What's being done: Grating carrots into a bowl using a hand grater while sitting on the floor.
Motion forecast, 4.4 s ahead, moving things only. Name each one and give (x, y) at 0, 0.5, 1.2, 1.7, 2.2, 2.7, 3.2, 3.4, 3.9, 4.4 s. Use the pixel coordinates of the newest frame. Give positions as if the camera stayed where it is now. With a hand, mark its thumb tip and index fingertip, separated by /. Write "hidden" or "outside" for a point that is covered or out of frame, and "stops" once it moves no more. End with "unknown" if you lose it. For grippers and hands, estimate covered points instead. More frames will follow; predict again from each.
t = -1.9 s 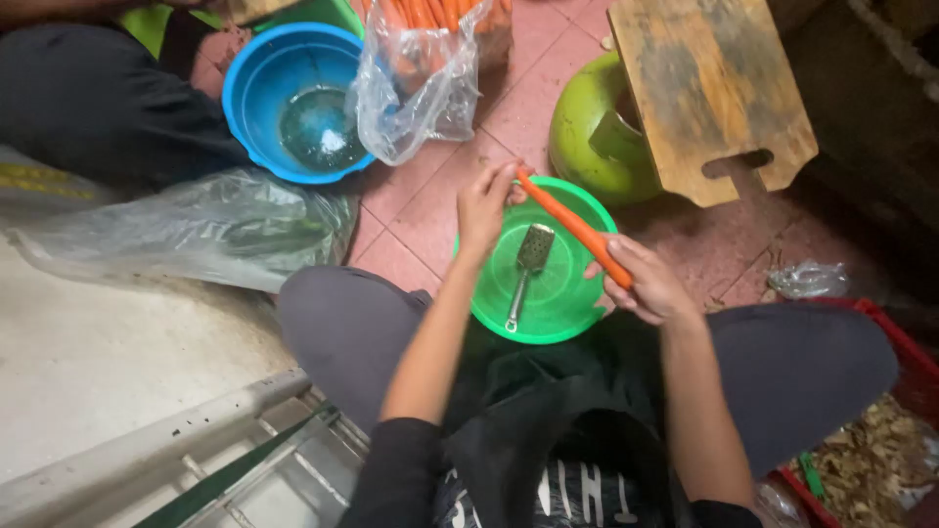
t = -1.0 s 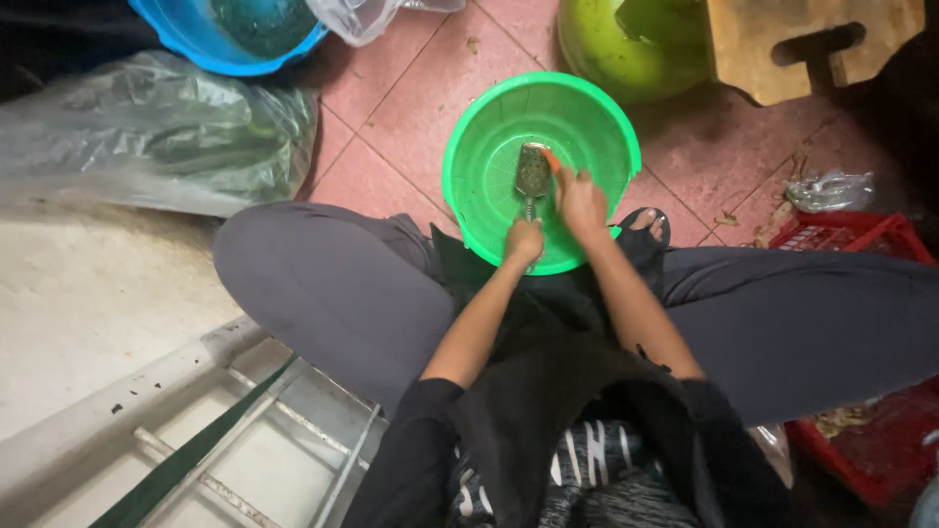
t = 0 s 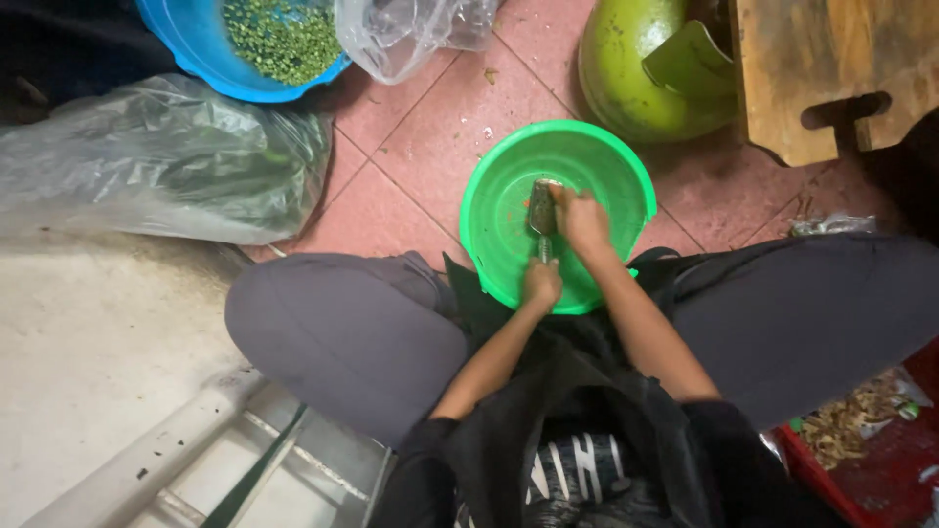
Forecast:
orange carrot: (558, 194) (543, 223) (537, 215) (549, 182) (538, 223) (537, 179) (541, 213) (535, 178) (544, 204) (541, 209)
left hand: (554, 259)/(544, 266) (565, 256)/(553, 255) (542, 253)/(540, 257) (548, 251)/(541, 258) (537, 250)/(537, 255) (548, 254)/(540, 261) (542, 255)/(537, 260) (545, 254)/(539, 263) (546, 256)/(535, 262) (538, 255)/(541, 261)
right hand: (560, 202)/(562, 191) (552, 233)/(550, 212) (542, 232)/(537, 207) (549, 188)/(561, 179) (535, 217)/(551, 222) (538, 191)/(548, 187) (536, 209)/(546, 206) (536, 181)/(545, 178) (539, 197)/(552, 198) (535, 208)/(543, 200)

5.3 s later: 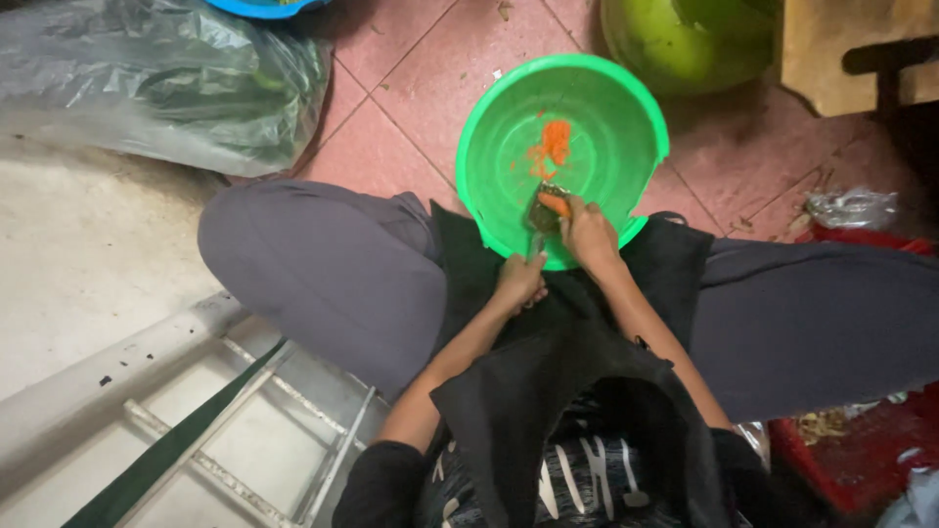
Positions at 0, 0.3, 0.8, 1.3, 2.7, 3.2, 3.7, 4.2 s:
orange carrot: (556, 204) (559, 204) (559, 186) (563, 190) (561, 159) (552, 195) (558, 165) (558, 199)
metal hand grater: (544, 219) (547, 220) (546, 198) (554, 195) (545, 188) stops
left hand: (541, 255)/(535, 271) (540, 248)/(550, 277) (536, 233)/(544, 251) (555, 236)/(558, 247) (560, 260)/(550, 229) (557, 272)/(544, 244) (556, 264)/(547, 233) (555, 267)/(545, 232)
right hand: (563, 220)/(572, 206) (562, 221)/(567, 203) (567, 203)/(565, 189) (571, 202)/(573, 179) (568, 167)/(575, 158) (563, 204)/(566, 188) (569, 186)/(573, 172) (563, 200)/(565, 182)

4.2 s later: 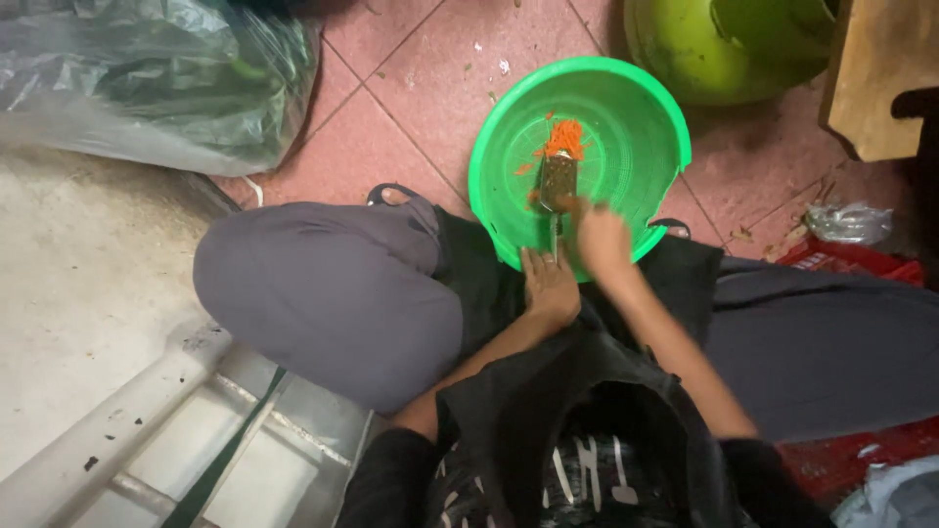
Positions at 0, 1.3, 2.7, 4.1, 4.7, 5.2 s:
orange carrot: (569, 205) (566, 164) (561, 180) (559, 199) (572, 160) (566, 178)
metal hand grater: (556, 191) (552, 200) (550, 210) (550, 192) stops
left hand: (563, 274)/(554, 238) (563, 286)/(553, 245) (560, 300)/(551, 258) (552, 272)/(540, 239) stops
right hand: (574, 207)/(577, 187) (576, 177)/(581, 171) (570, 188)/(575, 182) (570, 205)/(577, 179) (578, 168)/(581, 154) (578, 188)/(582, 161)

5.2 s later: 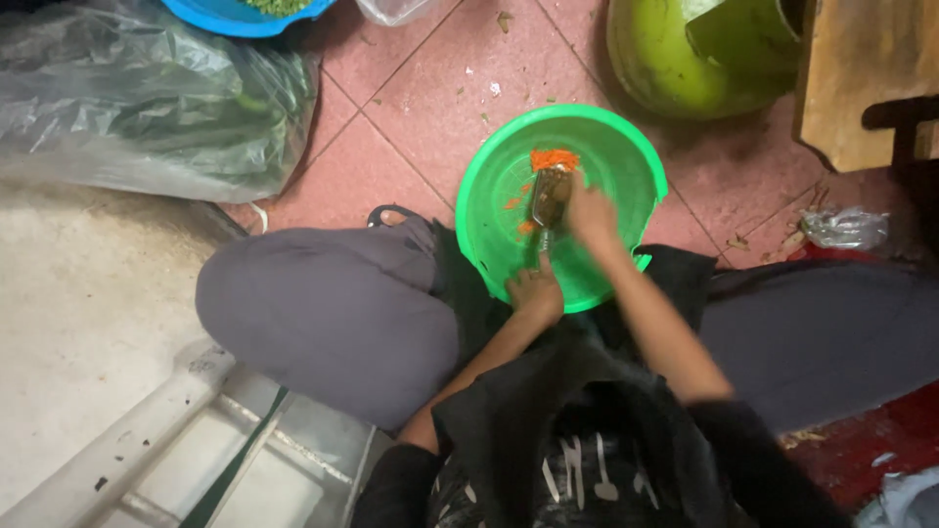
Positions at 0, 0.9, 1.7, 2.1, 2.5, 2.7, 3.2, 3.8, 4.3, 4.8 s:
orange carrot: (563, 191) (559, 201) (563, 182) (564, 185) (562, 199) (574, 204) (582, 219) (598, 208) (580, 185) (567, 229)
metal hand grater: (547, 207) (545, 207) (546, 207) (544, 211) (551, 213) (555, 214) (562, 220) (558, 232) (551, 224) (554, 222)
left hand: (550, 286)/(536, 248) (549, 287)/(538, 253) (550, 288)/(540, 254) (546, 288)/(538, 255) (554, 265)/(542, 256) (556, 267)/(545, 265) (562, 259)/(556, 265) (559, 270)/(554, 269) (554, 272)/(543, 264) (551, 269)/(539, 269)
right hand: (576, 200)/(579, 173) (560, 210)/(560, 188) (562, 189)/(567, 183) (564, 194)/(567, 182) (571, 203)/(570, 186) (578, 214)/(581, 192) (593, 227)/(591, 212) (602, 218)/(606, 204) (579, 191)/(582, 181) (580, 238)/(581, 227)

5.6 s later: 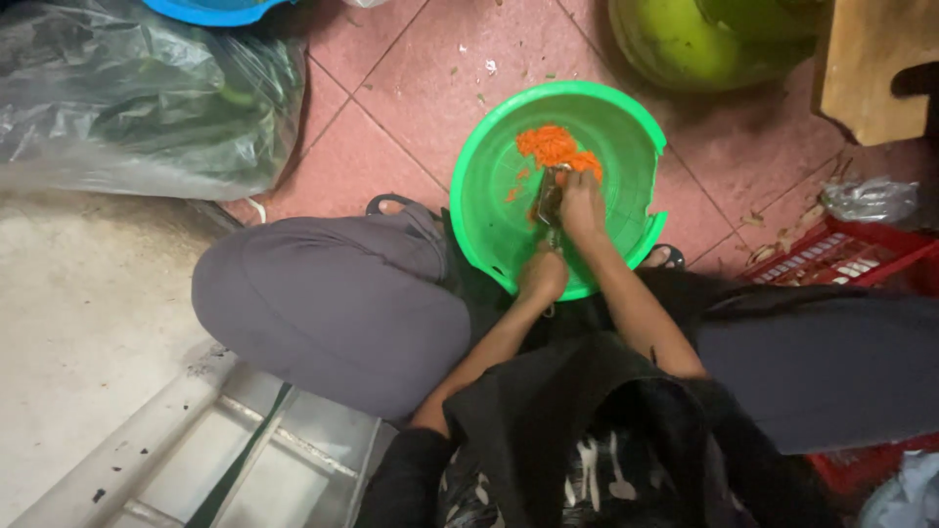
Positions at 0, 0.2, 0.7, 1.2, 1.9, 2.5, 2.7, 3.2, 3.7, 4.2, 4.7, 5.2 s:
orange carrot: (562, 179) (576, 180) (567, 174) (558, 176) (560, 167) (553, 165) (553, 199) (555, 189) hidden hidden hidden hidden
left hand: (557, 251)/(546, 251) (559, 251)/(546, 251) (557, 251)/(546, 254) (555, 254)/(543, 257) (556, 248)/(544, 249) (550, 249)/(543, 259) (547, 247)/(538, 253) (538, 247)/(526, 250) (539, 255)/(530, 254) (535, 250)/(522, 251) (531, 250)/(521, 252) (537, 244)/(527, 245)
right hand: (571, 191)/(572, 178) (587, 190)/(589, 185) (572, 181)/(578, 174) (553, 174)/(564, 170) (560, 179)/(565, 166) (548, 168)/(557, 162) (558, 202)/(561, 193) (552, 184)/(560, 182) (554, 175)/(561, 165) (540, 176)/(547, 167) (529, 204)/(540, 180) (543, 175)/(550, 165)

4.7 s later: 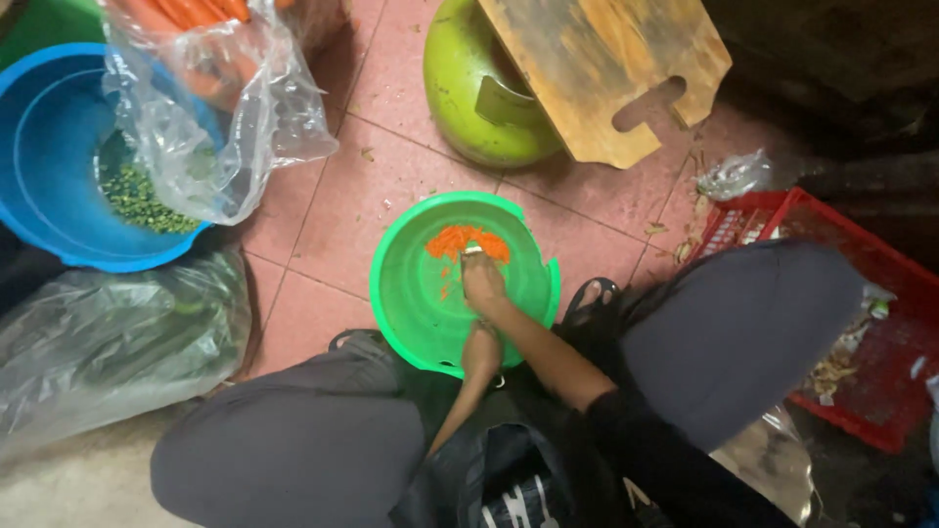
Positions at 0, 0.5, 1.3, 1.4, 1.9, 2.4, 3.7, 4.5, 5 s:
right hand: (472, 284)/(472, 261) (473, 256)/(476, 246) (474, 256)/(478, 247) (478, 256)/(477, 248) (466, 255)/(475, 246) (482, 269)/(480, 260) (475, 308)/(479, 282) (479, 292)/(480, 282) (463, 265)/(464, 253)

